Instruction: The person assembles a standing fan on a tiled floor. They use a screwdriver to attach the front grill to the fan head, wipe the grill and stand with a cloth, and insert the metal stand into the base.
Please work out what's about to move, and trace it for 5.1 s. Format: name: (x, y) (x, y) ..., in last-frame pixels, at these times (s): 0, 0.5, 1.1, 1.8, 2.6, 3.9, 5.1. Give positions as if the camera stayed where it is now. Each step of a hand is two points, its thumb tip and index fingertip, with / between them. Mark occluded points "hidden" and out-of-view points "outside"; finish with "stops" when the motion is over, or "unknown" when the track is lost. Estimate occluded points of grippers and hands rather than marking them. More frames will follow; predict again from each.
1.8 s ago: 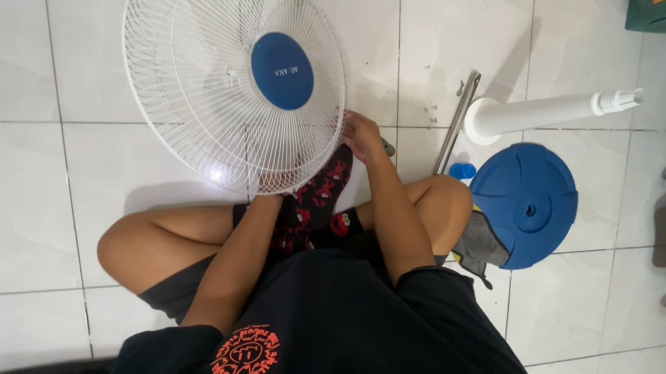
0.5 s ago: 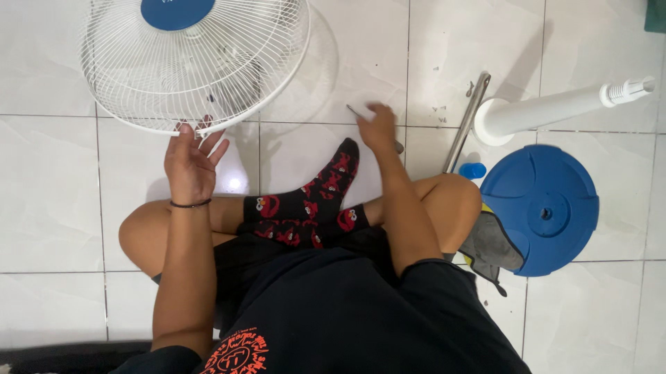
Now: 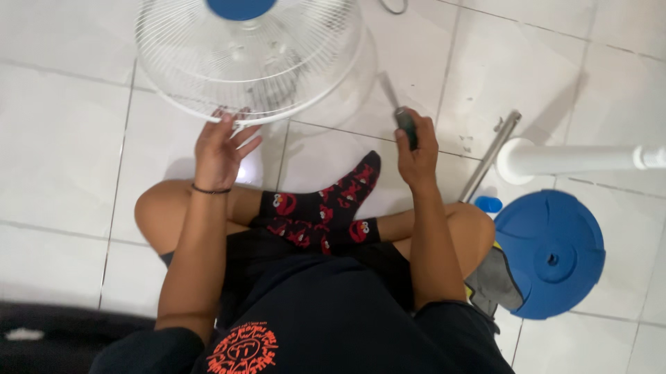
white fan head with wire grill and blue badge: (250, 42) (251, 47) (253, 47) (255, 48) (260, 48) stops
green-handled screwdriver: (403, 118) (311, 134) (312, 134) (315, 139) (322, 145) stops
left hand: (226, 117)/(230, 107) (235, 124)/(237, 110) (236, 123)/(237, 110) (240, 126)/(241, 114) (248, 130)/(252, 121) stops
right hand: (399, 133)/(406, 114) (326, 143)/(319, 127) (326, 144)/(321, 127) (328, 146)/(327, 129) (336, 154)/(340, 138) (336, 157)/(343, 143) (338, 153)/(343, 144)

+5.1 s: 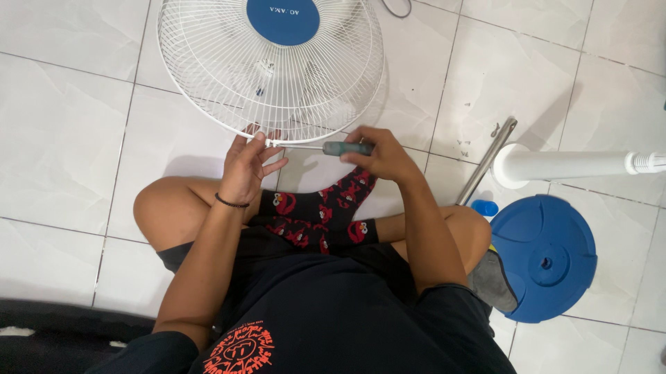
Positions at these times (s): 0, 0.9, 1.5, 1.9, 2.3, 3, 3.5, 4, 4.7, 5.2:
green-handled screwdriver: (331, 149) (332, 151) (333, 151) (333, 153) (331, 158) (332, 156) (331, 159) (334, 158) (333, 159) (360, 159)
left hand: (260, 136)/(263, 125) (262, 136)/(265, 129) (263, 137)/(263, 124) (264, 138)/(264, 124) (266, 140)/(267, 126) (269, 140)/(270, 131) (269, 140)/(269, 131) (271, 144)/(267, 129) (270, 143)/(269, 130) (262, 141)/(258, 125)
right hand: (344, 157)/(349, 149) (344, 158)/(346, 150) (343, 163)/(346, 148) (342, 167)/(344, 152) (340, 173)/(347, 155) (342, 167)/(344, 154) (341, 174)/(345, 153) (345, 172)/(350, 153) (343, 173)/(346, 154) (368, 168)/(372, 160)

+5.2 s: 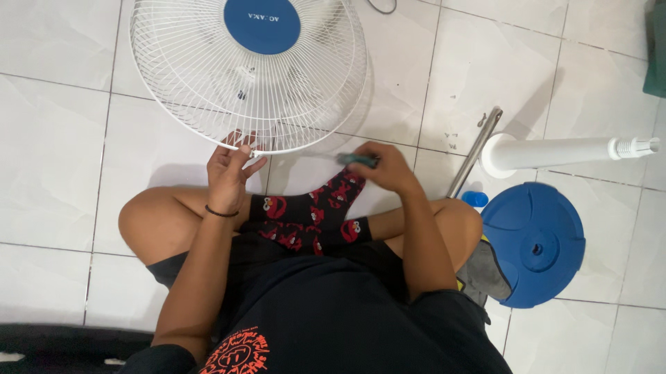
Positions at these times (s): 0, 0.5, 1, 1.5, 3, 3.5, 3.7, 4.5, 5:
white fan head with wire grill and blue badge: (250, 58) (253, 62) (258, 73) (252, 70) (232, 28) (238, 14) (244, 16) (237, 24) (237, 24)
green-handled screwdriver: (346, 159) (370, 155) (379, 154) (387, 153) stops
left hand: (245, 147)/(240, 131) (261, 164)/(248, 142) (268, 152)/(283, 143) (316, 138)/(327, 134) (242, 102)/(204, 94) (234, 82)/(215, 78) (223, 78)/(215, 68) (224, 85)/(218, 73) (256, 143)/(252, 133)
right hand: (355, 168)/(359, 159) (369, 142)/(378, 131) (350, 137)/(353, 122) (346, 133)/(348, 121) (290, 71)/(292, 66) (247, 58)/(258, 63) (246, 47)/(263, 58) (321, 28)/(332, 40) (423, 172)/(427, 172)

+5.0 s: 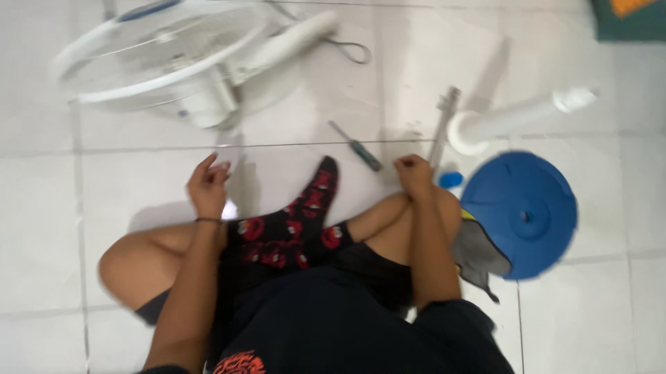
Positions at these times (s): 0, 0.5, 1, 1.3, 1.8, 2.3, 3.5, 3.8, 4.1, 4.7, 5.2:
chrome metal tube: (441, 130) (441, 130) (441, 130) (441, 130) (441, 130) (432, 131) (376, 138) (330, 181) (246, 165) (304, 99) (212, 118)
gray and yellow cloth: (479, 249) (479, 249) (479, 249) (479, 249) (471, 248) (477, 251) (370, 161) (389, 126) (400, 99) (322, 122) (298, 150)
left hand: (223, 166)/(218, 158) (267, 166)/(266, 169) (269, 167)/(269, 163) (266, 169)/(266, 165) (321, 162)/(321, 160) (432, 172)/(410, 169) (333, 203)/(327, 186) (299, 238)/(296, 221) (228, 216)/(229, 212) (290, 159)/(293, 166) (213, 111)/(226, 111)
right hand: (396, 161)/(401, 160) (416, 149)/(418, 149) (486, 142)/(523, 143) (473, 139)/(500, 142) (449, 251)/(473, 236) (493, 274)/(493, 274) (369, 136)/(359, 135) (424, 101)/(412, 100) (371, 115)/(366, 118) (307, 129)/(303, 132) (298, 176)/(295, 165)

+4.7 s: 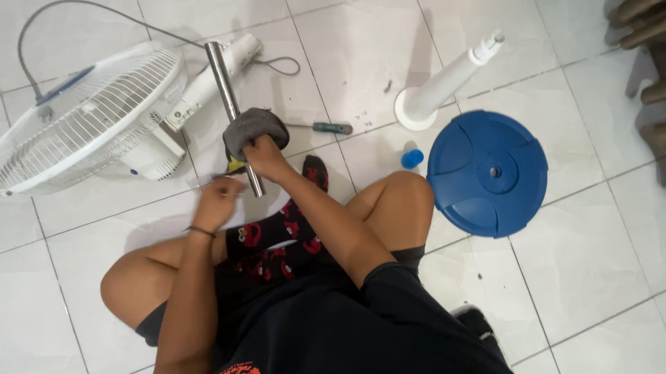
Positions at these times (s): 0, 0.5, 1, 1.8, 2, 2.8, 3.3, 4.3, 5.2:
chrome metal tube: (234, 117) (126, 164) (181, 183) (199, 188) (207, 184) (213, 176) (210, 173) (235, 200) (235, 200)
gray and yellow cloth: (255, 135) (230, 170) (324, 148) (354, 162) (354, 162) (354, 162) (354, 162) (341, 163) (311, 142)
white plastic stand column: (444, 84) (444, 84) (444, 84) (444, 84) (444, 84) (451, 74) (361, 121) (273, 130) (276, 176)
left hand: (236, 180)/(242, 185) (115, 157)/(134, 154) (201, 175)/(195, 172) (219, 182)/(213, 171) (213, 181)/(210, 172) (224, 190)/(212, 189) (213, 185)/(199, 176) (223, 164)/(219, 156) (237, 176)/(229, 163)
right hand: (245, 145)/(244, 150) (245, 194)/(238, 185) (335, 162)/(336, 161) (412, 159)/(412, 150) (447, 155)/(452, 151) (468, 63)/(463, 65) (401, 96)/(373, 94) (345, 157)/(355, 153) (300, 160)/(295, 133)

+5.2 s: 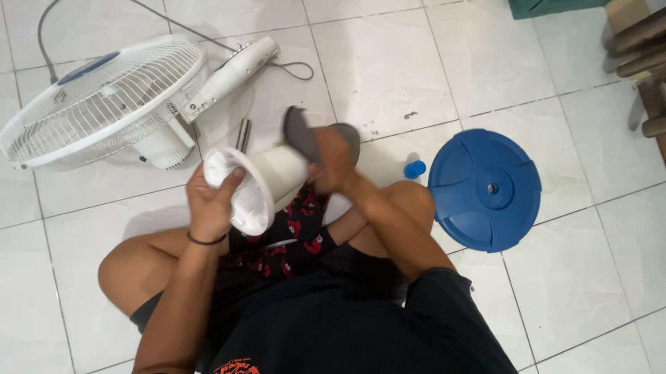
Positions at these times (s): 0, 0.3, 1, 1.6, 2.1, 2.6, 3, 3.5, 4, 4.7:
chrome metal tube: (242, 140) (242, 140) (242, 140) (242, 140) (242, 140) (242, 140) (242, 140) (242, 140) (242, 140) (223, 205)
gray and yellow cloth: (317, 140) (275, 144) (294, 144) (283, 216) (287, 176) (295, 99) (315, 121) (332, 150) (332, 114) (295, 151)
white plastic stand column: (279, 175) (264, 161) (239, 109) (237, 114) (248, 104) (245, 114) (233, 108) (277, 131) (254, 142) (208, 156)
left hand: (241, 172)/(235, 159) (217, 171)/(211, 152) (167, 169)/(184, 113) (229, 125)/(251, 78) (251, 120)/(269, 113) (285, 156)/(271, 127) (255, 131)/(245, 107) (283, 146)/(278, 110) (257, 148)/(248, 112) (195, 149)/(194, 132)
right hand: (305, 160)/(302, 135) (310, 169)/(270, 136) (279, 162)/(295, 128) (279, 198)/(269, 173) (269, 152)/(279, 122) (291, 91)/(285, 81) (319, 132)/(313, 113) (306, 132)/(315, 119) (362, 99)/(353, 104) (235, 200)/(229, 194)

